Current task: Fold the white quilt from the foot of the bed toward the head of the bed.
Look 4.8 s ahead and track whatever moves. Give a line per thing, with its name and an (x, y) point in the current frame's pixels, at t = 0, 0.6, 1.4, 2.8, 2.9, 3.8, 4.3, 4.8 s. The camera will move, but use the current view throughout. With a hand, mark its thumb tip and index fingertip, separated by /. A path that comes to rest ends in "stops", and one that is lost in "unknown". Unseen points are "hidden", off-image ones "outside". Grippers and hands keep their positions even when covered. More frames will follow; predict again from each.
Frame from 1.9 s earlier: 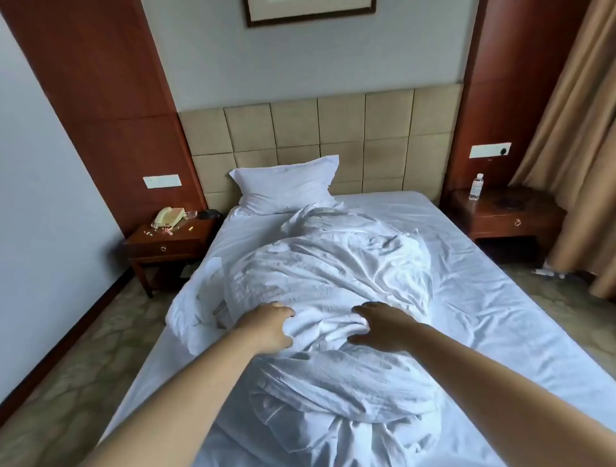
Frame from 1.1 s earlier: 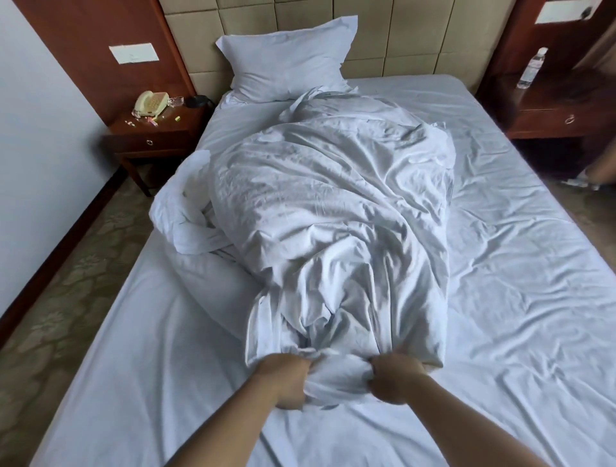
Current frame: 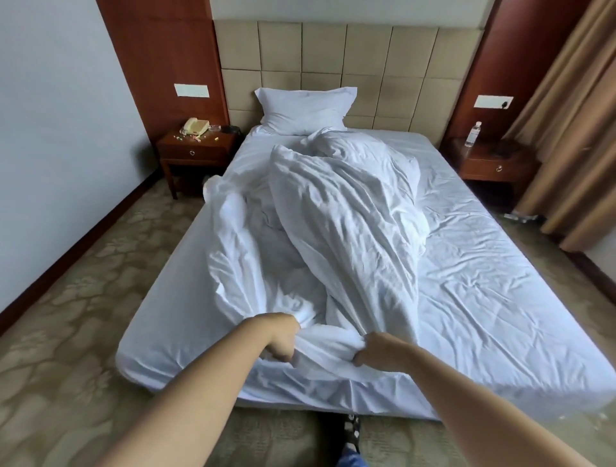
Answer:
white quilt: (327, 231) (317, 248) (317, 248) (318, 228) (314, 227) (320, 224) (353, 230) (357, 246)
left hand: (282, 354)/(288, 351) (323, 301)/(333, 286) (361, 232)/(359, 224) (347, 194)/(344, 192) (344, 197)/(341, 191) (385, 207)/(357, 197) (483, 226)/(440, 222) (471, 266)/(439, 260)
right hand: (352, 364)/(362, 355) (368, 319)/(368, 289) (384, 238)/(384, 224) (363, 203)/(370, 199) (363, 199)/(370, 193) (387, 218)/(386, 216) (494, 255)/(488, 257) (502, 286)/(491, 286)

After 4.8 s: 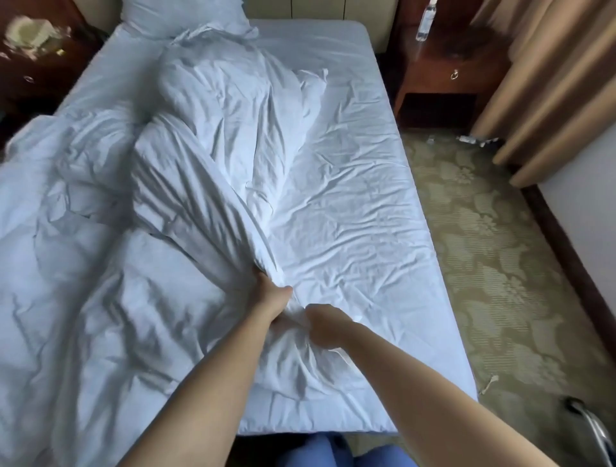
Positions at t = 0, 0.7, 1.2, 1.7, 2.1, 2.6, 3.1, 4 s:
white quilt: (188, 236) (267, 266) (340, 274) (340, 293) (464, 314) (223, 246) stops
left hand: (290, 290)/(260, 274) (349, 280)/(318, 288) (450, 320)/(410, 326) (446, 343)/(422, 346) (542, 360)/(498, 361) (564, 409)/(523, 390) (565, 441)/(525, 400) (246, 340)/(234, 300)
right hand: (316, 328)/(309, 321) (381, 326)/(370, 316) (463, 357)/(454, 347) (460, 371)/(440, 358) (555, 395)/(521, 374) (589, 392)/(549, 347) (591, 405)/(547, 354) (317, 303)/(289, 246)

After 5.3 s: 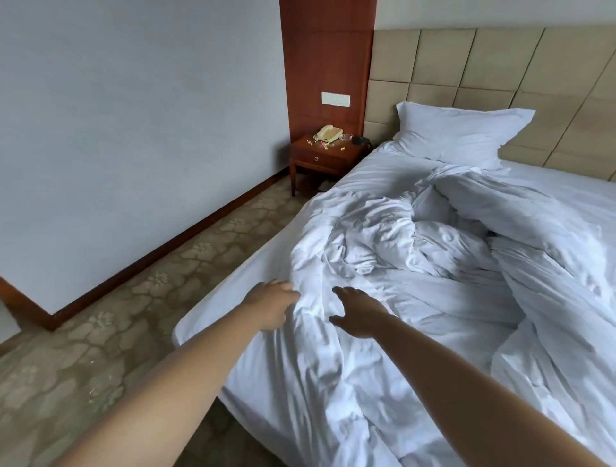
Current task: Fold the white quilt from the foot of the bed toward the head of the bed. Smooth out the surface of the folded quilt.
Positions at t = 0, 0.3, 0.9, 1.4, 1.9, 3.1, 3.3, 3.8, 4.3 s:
white quilt: (448, 294) (448, 294) (448, 294) (429, 324) (442, 333) (403, 363) stops
left hand: (283, 307)/(299, 292) (256, 289)/(277, 268) (264, 262)/(285, 256) (270, 264)/(296, 258) (234, 280)/(240, 287) (134, 334)/(161, 332) (147, 307)/(173, 306) (174, 263)/(194, 267) (213, 261)/(231, 261)
right hand: (330, 316)/(334, 285) (295, 301)/(304, 279) (279, 286)/(307, 266) (286, 281)/(289, 280) (244, 317)/(251, 317) (137, 381)/(177, 355) (148, 341)/(186, 322) (166, 284)/(195, 279) (200, 283)/(226, 289)

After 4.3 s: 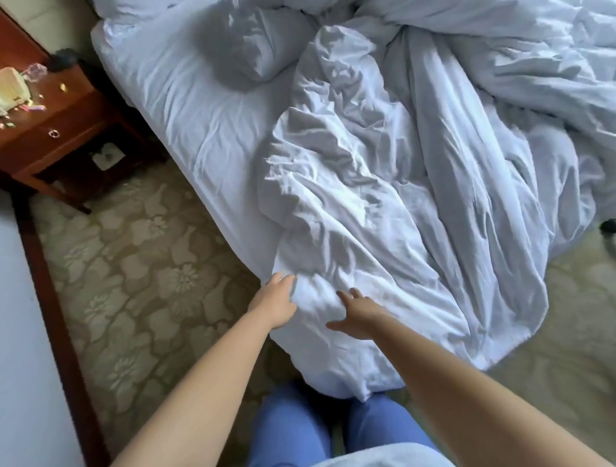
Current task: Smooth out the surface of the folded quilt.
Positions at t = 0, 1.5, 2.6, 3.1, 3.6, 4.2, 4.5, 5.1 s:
white quilt: (424, 164) (413, 152) (410, 142) (410, 142) (410, 142) (393, 137) (379, 170) (368, 125)
left hand: (291, 300)/(293, 274) (283, 374)/(301, 364) (189, 254)/(222, 235) (199, 182)/(228, 170) (250, 135)/(286, 123) (274, 135)/(301, 137) (284, 144)/(310, 148) (268, 115)/(272, 120)
right hand: (327, 324)/(338, 289) (310, 432)/(310, 413) (227, 288)/(247, 250) (236, 212)/(259, 186) (264, 176)/(301, 162) (268, 167)/(307, 158) (282, 186)/(306, 178) (256, 145)/(262, 147)

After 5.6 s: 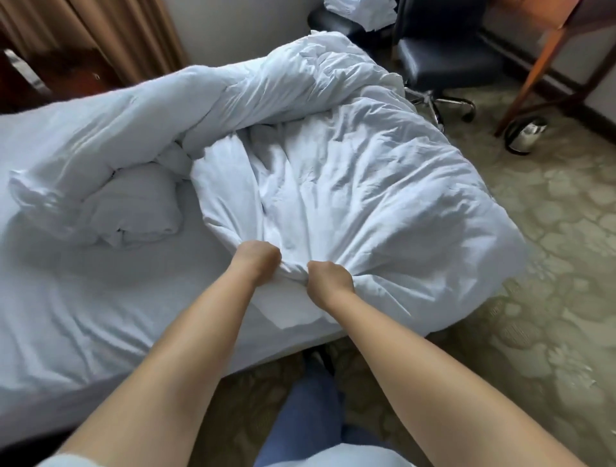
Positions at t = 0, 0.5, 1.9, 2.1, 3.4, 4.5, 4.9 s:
white quilt: (308, 173) (298, 184) (243, 155) (243, 155) (206, 165) (216, 147) (225, 136)
left hand: (265, 259)/(268, 261) (240, 292)/(244, 290) (145, 225)/(163, 197) (150, 209)/(164, 182) (172, 166)/(171, 138) (169, 173)/(155, 142) (157, 141)/(154, 123)
right hand: (321, 275)/(314, 273) (313, 302)/(307, 298) (170, 215)/(181, 189) (172, 196)/(180, 175) (189, 155)/(179, 135) (167, 117)/(167, 120) (152, 101)/(155, 99)

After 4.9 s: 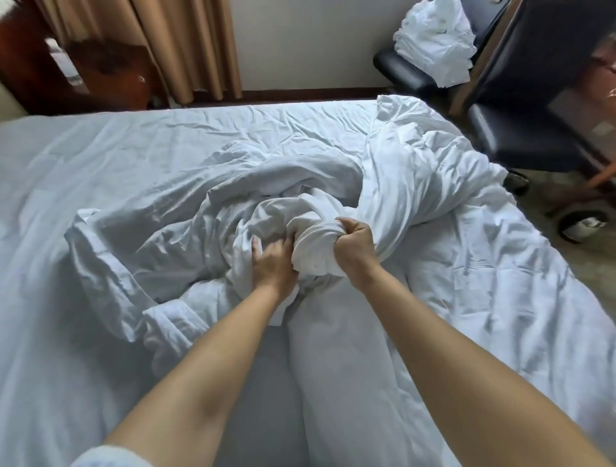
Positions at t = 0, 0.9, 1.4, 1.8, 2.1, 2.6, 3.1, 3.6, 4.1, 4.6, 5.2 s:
white quilt: (366, 250) (326, 240) (341, 257) (365, 270) (350, 291) (327, 289) (336, 303) (398, 348) (367, 334) (318, 271) (298, 252)
left hand: (296, 257)/(290, 229) (251, 252)/(260, 228) (262, 254)/(274, 237) (269, 210)/(274, 202) (243, 292)/(264, 275) (208, 342)/(219, 299) (230, 365)/(236, 320) (262, 397)/(233, 339) (211, 400)/(180, 354) (143, 256)/(141, 251) (158, 250)/(168, 228)
right hand: (337, 241)/(325, 224) (301, 260)/(342, 248) (300, 310)/(306, 303) (268, 386)/(268, 380) (247, 371)/(268, 352) (244, 331)/(291, 297) (279, 336)/(280, 325) outside/(284, 462) (224, 384)/(269, 350) (174, 240)/(184, 239) (209, 253)/(218, 240)

